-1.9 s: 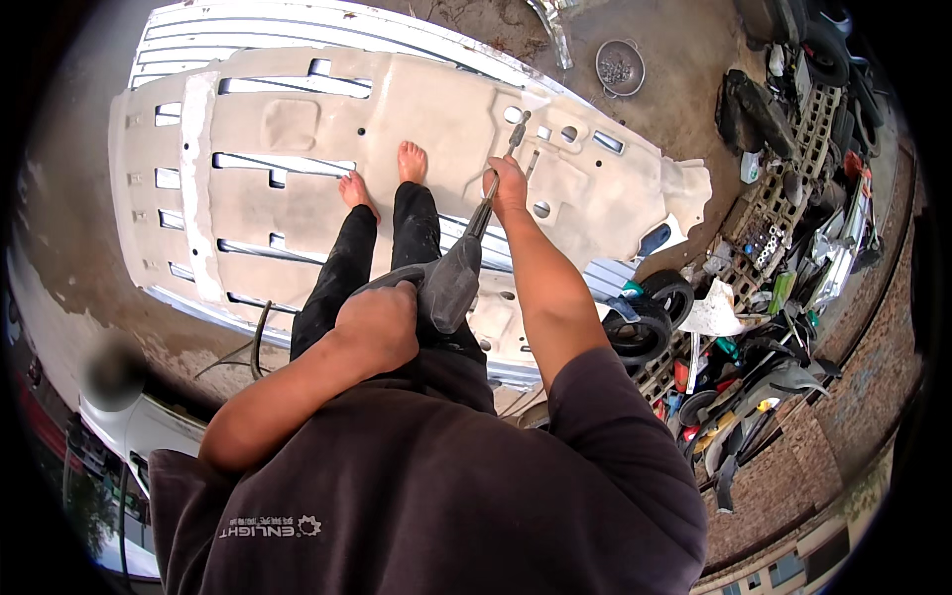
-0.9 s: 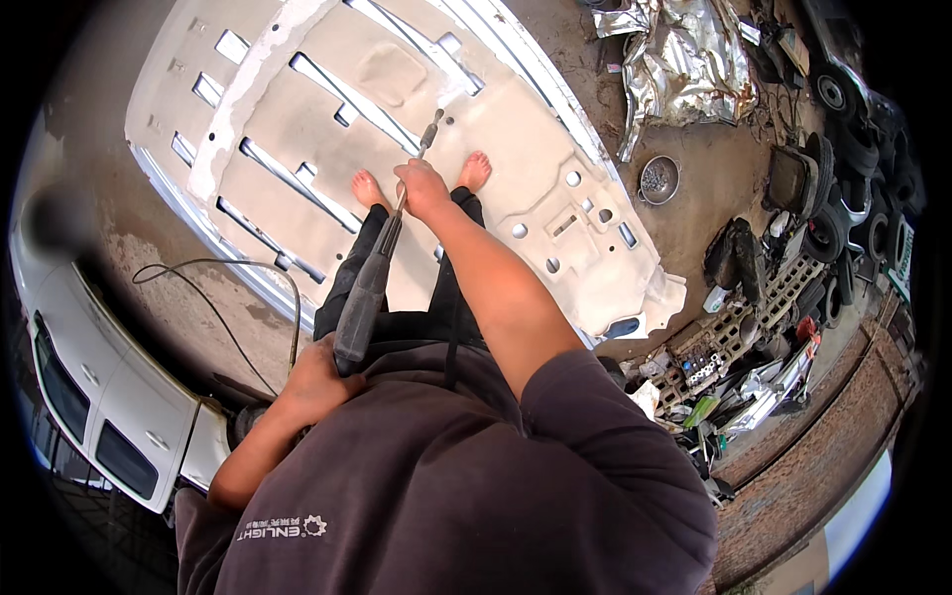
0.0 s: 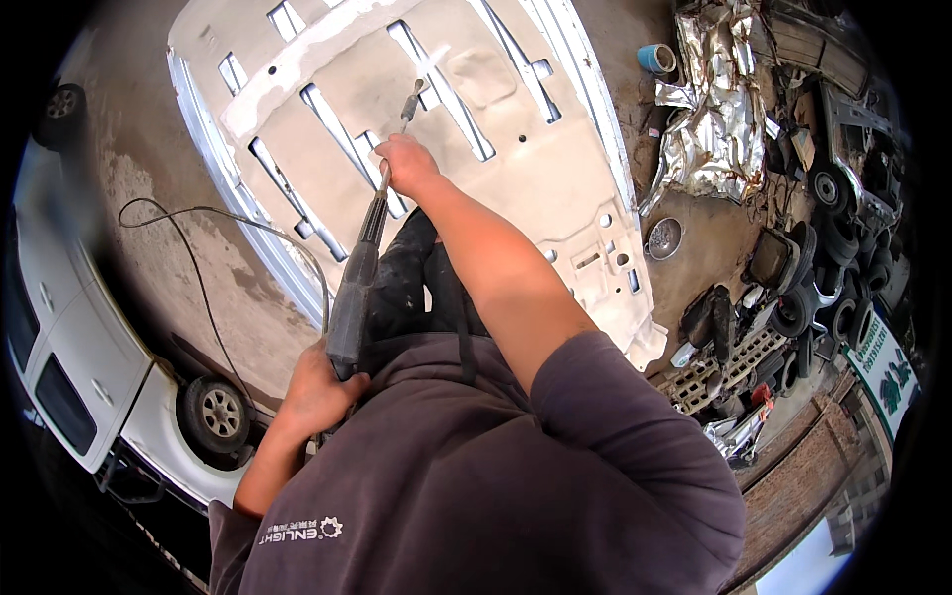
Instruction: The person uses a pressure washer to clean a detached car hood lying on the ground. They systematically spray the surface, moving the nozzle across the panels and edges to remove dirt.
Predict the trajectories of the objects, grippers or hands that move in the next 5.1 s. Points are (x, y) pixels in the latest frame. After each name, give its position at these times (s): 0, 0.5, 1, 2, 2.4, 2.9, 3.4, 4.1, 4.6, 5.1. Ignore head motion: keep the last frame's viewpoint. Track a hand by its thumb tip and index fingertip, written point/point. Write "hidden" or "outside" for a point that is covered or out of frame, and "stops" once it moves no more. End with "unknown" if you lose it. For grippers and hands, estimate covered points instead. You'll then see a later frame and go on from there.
pressure washer spray gun: (361, 265) (383, 348) (371, 346) (342, 330) (341, 334) (347, 351) (336, 356) (328, 367) (315, 366) (317, 336)
left hand: (363, 379)/(351, 354) (360, 444)/(353, 416) (334, 423)/(329, 398) (310, 405)/(305, 384) (307, 406)/(302, 389) (303, 417)/(301, 404) (294, 423)/(290, 409) (287, 429)/(281, 414) (277, 433)/(272, 416) (284, 409)/(279, 393)
right hand: (390, 166)/(389, 163) (404, 267)/(402, 259) (394, 265)/(391, 257) (357, 249)/(353, 241) (357, 253)/(351, 245) (368, 278)/(363, 271) (357, 283)/(353, 276) (354, 297)/(353, 293) (340, 292)/(339, 289) (339, 252)/(335, 246)

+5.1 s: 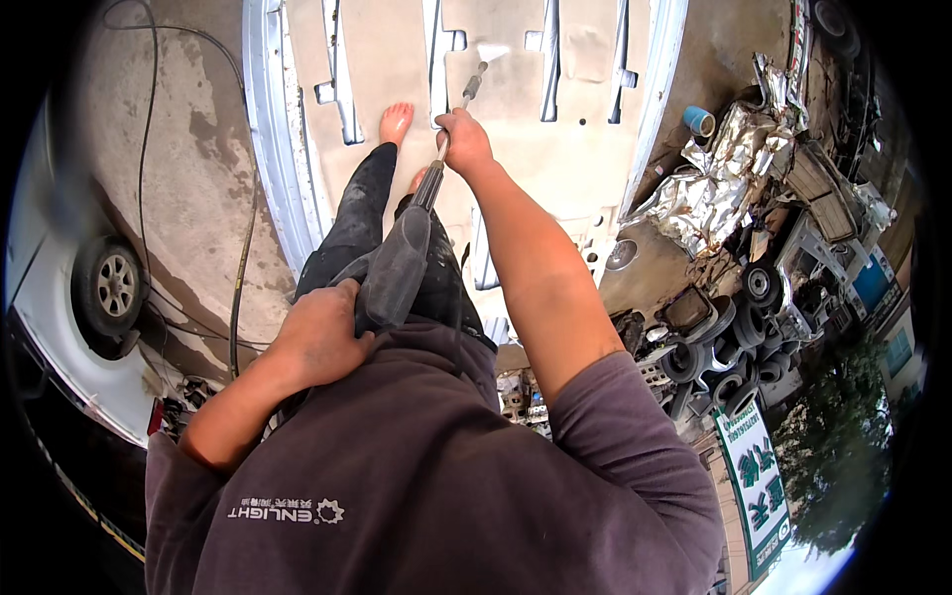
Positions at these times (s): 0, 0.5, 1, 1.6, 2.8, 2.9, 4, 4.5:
pressure washer spray gun: (411, 234) (425, 230) (448, 252) (468, 240) (519, 249) (519, 249) (609, 180) (576, 139)
left hand: (369, 336)/(350, 306) (385, 328)/(366, 293) (404, 341)/(386, 308) (429, 323)/(413, 291) (518, 395)/(490, 365) (519, 392)/(491, 362) (574, 238)/(556, 224) (566, 258)/(510, 197)
right hand: (444, 141)/(440, 131) (459, 144)/(455, 133) (478, 177)/(474, 168) (492, 168)/(488, 157) (511, 151)/(506, 139) (511, 147)/(506, 134) (593, 209)/(559, 201) (538, 154)/(538, 157)

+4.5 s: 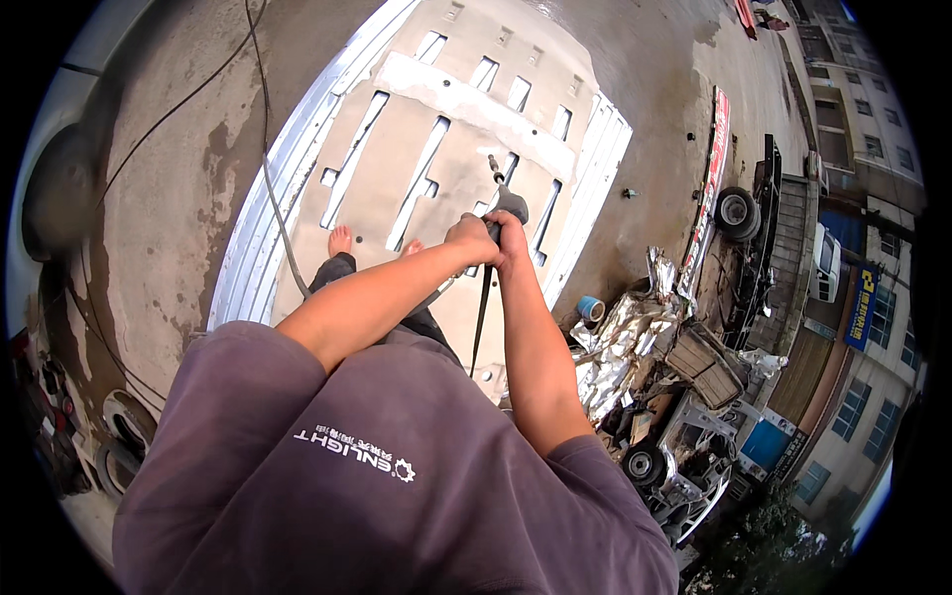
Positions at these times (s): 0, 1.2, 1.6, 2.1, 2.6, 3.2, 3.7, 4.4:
pressure washer spray gun: (510, 205) (545, 229) (563, 249) (548, 262) (533, 256) (518, 272) (514, 278) (504, 264)
black pressure washer hose: (278, 216) (278, 227) (306, 234) (303, 236) (283, 237) (266, 235) (253, 244) (259, 263)
left hand: (493, 262)/(469, 231) (406, 352)/(372, 344) (418, 343)/(396, 336) (410, 337)/(388, 335) (389, 333)/(365, 331) (360, 332)/(333, 336) (341, 343)/(315, 346) (330, 355)/(307, 361)
right hand: (489, 215)/(488, 217) (535, 249)/(535, 246) (546, 267)/(549, 266) (536, 280)/(536, 282) (520, 279)/(521, 280) (505, 290)/(506, 294) (499, 292)/(501, 295) (490, 275)/(489, 277)

